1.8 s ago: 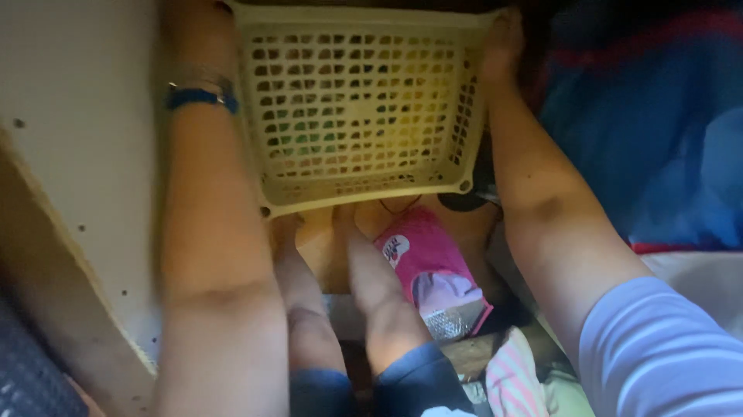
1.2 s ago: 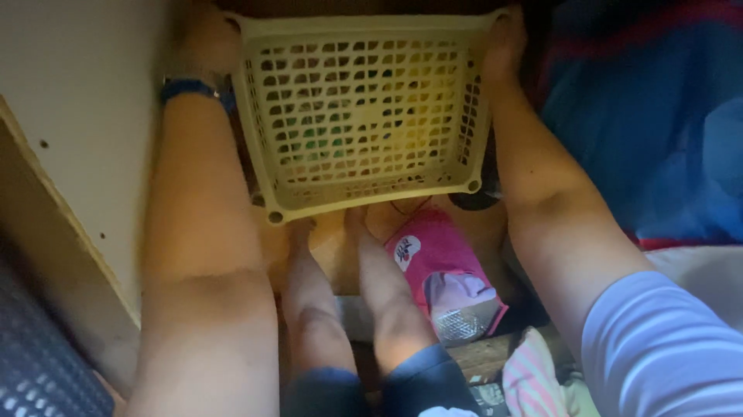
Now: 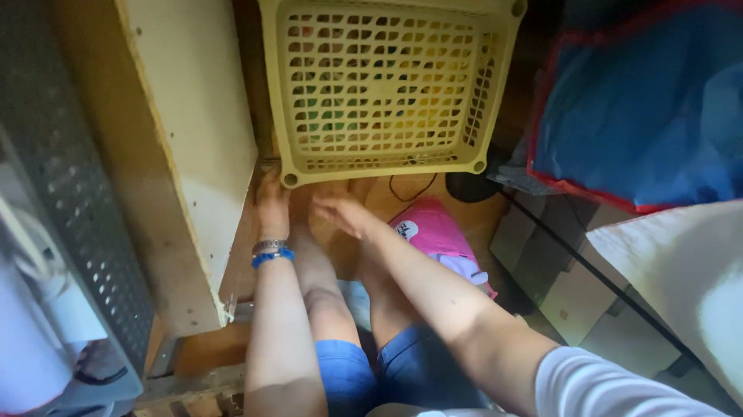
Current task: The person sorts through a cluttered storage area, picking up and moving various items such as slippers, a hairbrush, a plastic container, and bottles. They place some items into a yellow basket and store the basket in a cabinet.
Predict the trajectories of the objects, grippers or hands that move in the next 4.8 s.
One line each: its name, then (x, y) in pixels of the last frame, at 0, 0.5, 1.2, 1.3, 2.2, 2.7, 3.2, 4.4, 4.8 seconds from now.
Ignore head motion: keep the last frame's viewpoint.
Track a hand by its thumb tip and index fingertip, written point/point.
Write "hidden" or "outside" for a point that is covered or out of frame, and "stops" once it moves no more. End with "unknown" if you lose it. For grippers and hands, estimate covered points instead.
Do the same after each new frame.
yellow perforated plastic basket: (385, 88) (386, 92) (375, 90) (371, 89) (382, 95) (384, 89) (382, 93) (418, 134) (418, 134)
left hand: (287, 185)/(282, 167) (287, 165)/(280, 161) (265, 158)/(280, 151) (269, 159)/(280, 153) outside outside (288, 14)/outside (308, 331)/(288, 317) (288, 306)/(289, 299)
right hand: (321, 197)/(314, 193) (307, 183)/(298, 185) (490, 152)/(476, 146) (488, 153)/(476, 148) (406, 152)/(396, 150) (405, 152)/(397, 150) (401, 151)/(394, 146) (346, 307)/(346, 294) (303, 279)/(294, 263)

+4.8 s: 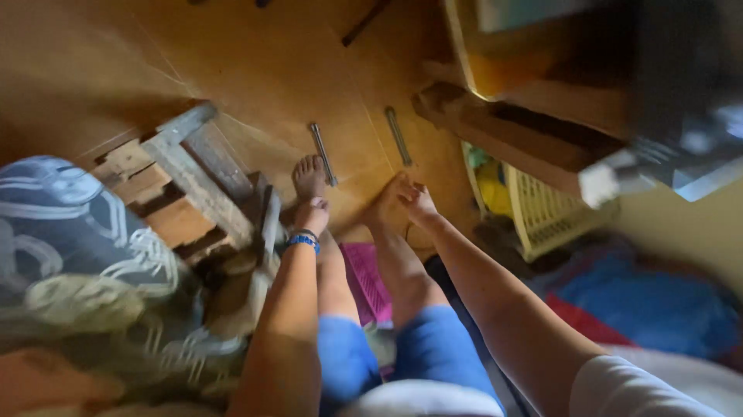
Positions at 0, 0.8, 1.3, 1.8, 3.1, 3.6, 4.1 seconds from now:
bunch of gray plastic rods: (323, 153) (314, 95) (304, 70) (369, 199) hidden hidden outside
single gray plastic rod: (398, 136) (379, 106) (365, 120) (391, 194) outside outside outside
blue plastic tool: hidden hidden (317, 40) (397, 142) outside outside outside
left hand: (329, 196)/(326, 194) (324, 92)/(314, 88) (334, 100)/(325, 97) (387, 208)/(369, 202) unknown
right hand: (391, 192)/(395, 176) (379, 119)/(381, 108) (363, 108)/(364, 97) (372, 173)/(369, 171) outside outside outside

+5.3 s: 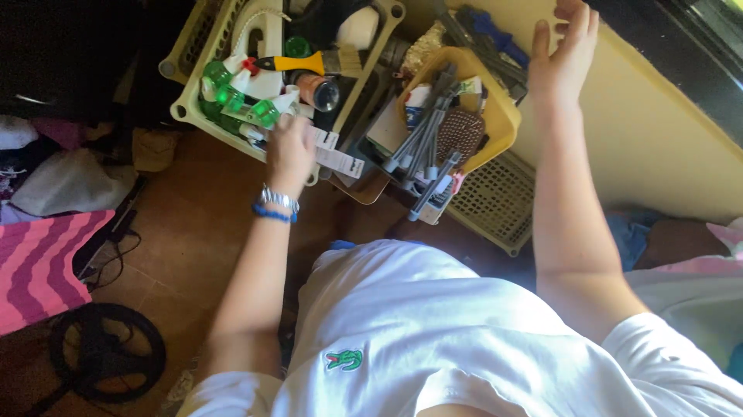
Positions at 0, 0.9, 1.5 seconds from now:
small green bottle with white cap: (266, 112) (331, 129) (333, 146)
small green bottle with white cap: (232, 96) (203, 102) (299, 129)
left hand: (308, 131)/(306, 123) (243, 97)/(224, 76) (236, 77)/(228, 54)
right hand: (541, 33)/(548, 15) (322, 84)/(316, 91) (318, 99)/(306, 116)

